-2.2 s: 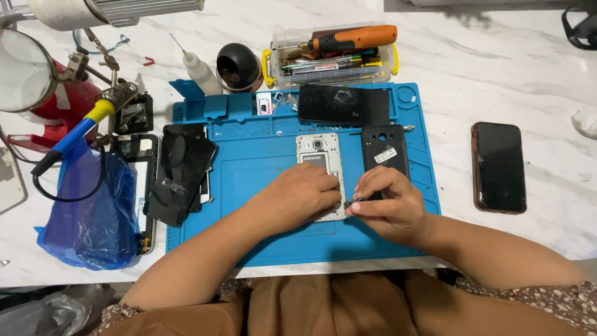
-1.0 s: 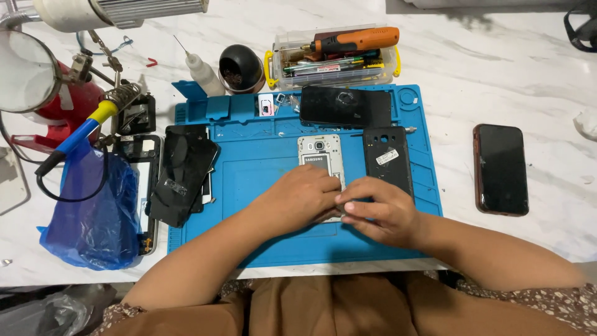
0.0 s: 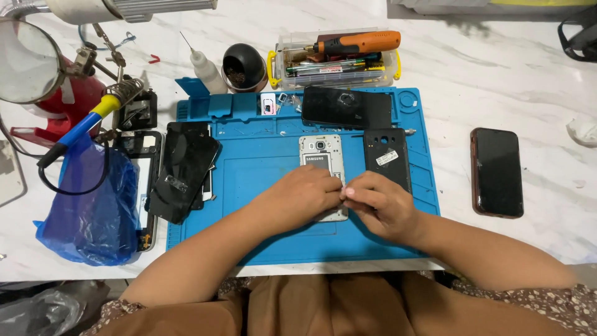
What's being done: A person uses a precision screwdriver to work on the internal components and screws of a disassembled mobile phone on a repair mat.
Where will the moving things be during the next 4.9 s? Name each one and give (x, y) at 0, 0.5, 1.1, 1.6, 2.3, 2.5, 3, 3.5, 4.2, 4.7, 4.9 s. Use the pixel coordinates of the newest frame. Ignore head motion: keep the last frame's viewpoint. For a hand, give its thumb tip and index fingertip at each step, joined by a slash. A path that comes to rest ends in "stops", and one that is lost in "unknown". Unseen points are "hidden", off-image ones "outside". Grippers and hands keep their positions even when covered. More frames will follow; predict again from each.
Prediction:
dark precision screwdriver: (346, 196) (348, 196) (353, 201) (351, 198) (353, 198) (353, 196) (357, 202) (350, 199) (356, 203) (352, 201) (349, 202)
left hand: (337, 199)/(331, 202) (337, 199)/(331, 200) (329, 194)/(330, 196) (328, 192)/(333, 196) (330, 194)/(334, 197) (330, 195)/(330, 198) (334, 205)/(333, 200) (336, 215)/(332, 200) (336, 216)/(330, 201) (336, 212)/(333, 198) (338, 205)/(338, 193)
right hand: (345, 199)/(341, 189) (350, 197)/(345, 189) (350, 207)/(354, 198) (351, 201)/(350, 194) (347, 202)/(352, 196) (344, 201)/(355, 195) (350, 205)/(358, 201) (349, 203)/(350, 197) (353, 206)/(356, 205) (346, 209)/(351, 200) (342, 212)/(350, 199)

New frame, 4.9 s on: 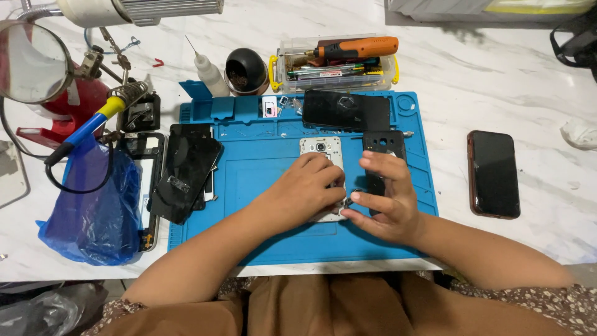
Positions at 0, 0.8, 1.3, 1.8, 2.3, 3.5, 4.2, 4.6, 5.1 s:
left hand: (339, 205)/(338, 194) (338, 202)/(337, 198) (344, 204)/(335, 198) (345, 206)/(334, 197) (334, 196)/(331, 199) (326, 190)/(332, 194) (329, 193)/(331, 196) (332, 204)/(329, 199) (335, 206)/(328, 198)
right hand: (342, 211)/(351, 197) (350, 204)/(354, 198) (349, 197)/(350, 192) (352, 197)/(349, 196) (351, 194)/(354, 186) (345, 197)/(341, 187) (345, 201)/(339, 186) (342, 203)/(338, 193) (346, 200)/(343, 192)

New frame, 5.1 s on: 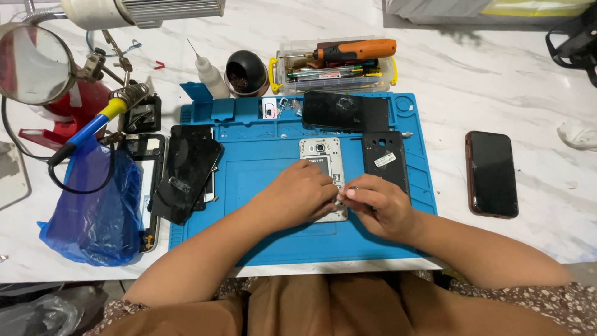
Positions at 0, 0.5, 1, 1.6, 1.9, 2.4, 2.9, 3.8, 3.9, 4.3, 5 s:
dark precision screwdriver: (345, 196) (345, 194) (347, 194) (342, 197) (347, 202) (348, 196) (349, 196) (350, 189) (352, 185) (363, 184) (400, 163)
left hand: (335, 206)/(327, 198) (329, 207)/(327, 196) (329, 207)/(327, 196) (331, 206)/(326, 197) (330, 208)/(326, 198) (329, 207)/(329, 197) (330, 206)/(328, 196) (333, 200)/(329, 196) (333, 197)/(330, 198) (335, 203)/(333, 202) (335, 191)/(340, 206)
right hand: (345, 199)/(343, 191) (343, 198)/(340, 186) (345, 198)/(345, 185) (338, 200)/(339, 190) (343, 204)/(349, 198) (343, 202)/(350, 185) (342, 201)/(347, 189) (341, 196)/(348, 180) (344, 191)/(352, 174) (358, 189)/(368, 169) (392, 168)/(424, 151)

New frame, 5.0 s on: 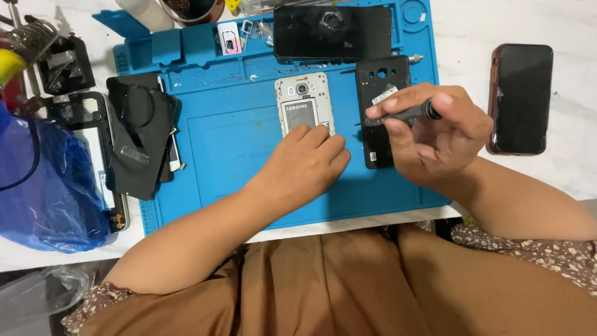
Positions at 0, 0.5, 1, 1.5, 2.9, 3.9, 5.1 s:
dark precision screwdriver: (403, 115) (402, 116) (343, 149) (343, 152) (336, 134) (381, 125) (388, 126)
left hand: (321, 146)/(328, 164) (327, 148)/(331, 159) (316, 138)/(306, 142) (315, 142)/(307, 144) (316, 143)/(306, 146) (344, 161)/(329, 166) (337, 164)/(329, 163)
right hand: (391, 119)/(441, 99) (391, 121)/(434, 98) (332, 158)/(343, 145) (335, 161)/(343, 151) (331, 144)/(330, 116) (372, 131)/(400, 103) (377, 134)/(402, 111)

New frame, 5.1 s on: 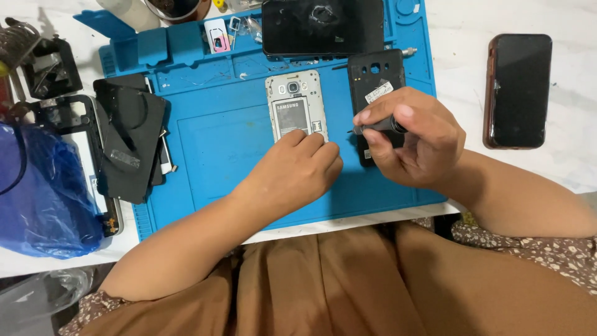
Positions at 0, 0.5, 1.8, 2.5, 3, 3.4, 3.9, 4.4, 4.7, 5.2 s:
dark precision screwdriver: (381, 125) (378, 123) (395, 110) (392, 112) (384, 113) (377, 113) stops
left hand: (331, 162)/(324, 162) (320, 166)/(318, 167) (312, 155)/(316, 169) (316, 155)/(312, 171) (319, 159)/(314, 179) (311, 158)/(315, 169) (306, 161)/(314, 170) (303, 161)/(314, 173) (317, 161)/(316, 162) (321, 169)/(317, 174)
right hand: (370, 133)/(394, 109) (367, 132)/(391, 109) (380, 118)/(420, 95) (380, 117)/(410, 103) (375, 118)/(405, 100) (364, 121)/(391, 100) (363, 119)/(390, 100) (362, 119)/(387, 102) stops

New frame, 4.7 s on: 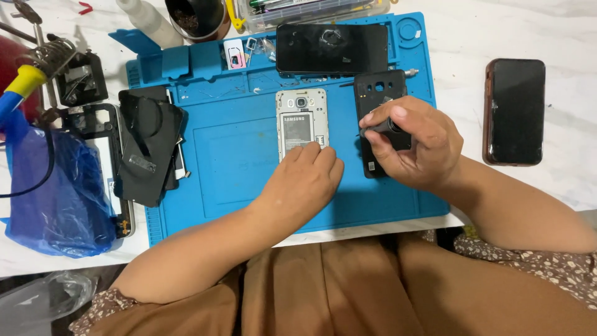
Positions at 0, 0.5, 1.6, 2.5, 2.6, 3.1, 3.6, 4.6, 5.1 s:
dark precision screwdriver: (382, 126) (381, 127) (343, 159) (328, 176) (327, 176) (327, 170) (326, 173) (324, 172) (325, 166)
left hand: (324, 171)/(324, 172) (328, 178)/(324, 183) (310, 133)/(311, 131) (305, 118)/(308, 115) stops
right hand: (368, 131)/(389, 110) (367, 134)/(389, 113) (331, 168)/(341, 145) (326, 182)/(325, 167) (324, 181)/(323, 165) (326, 177)/(323, 161) (331, 182)/(325, 161) (336, 176)/(325, 170) (333, 177)/(323, 156)

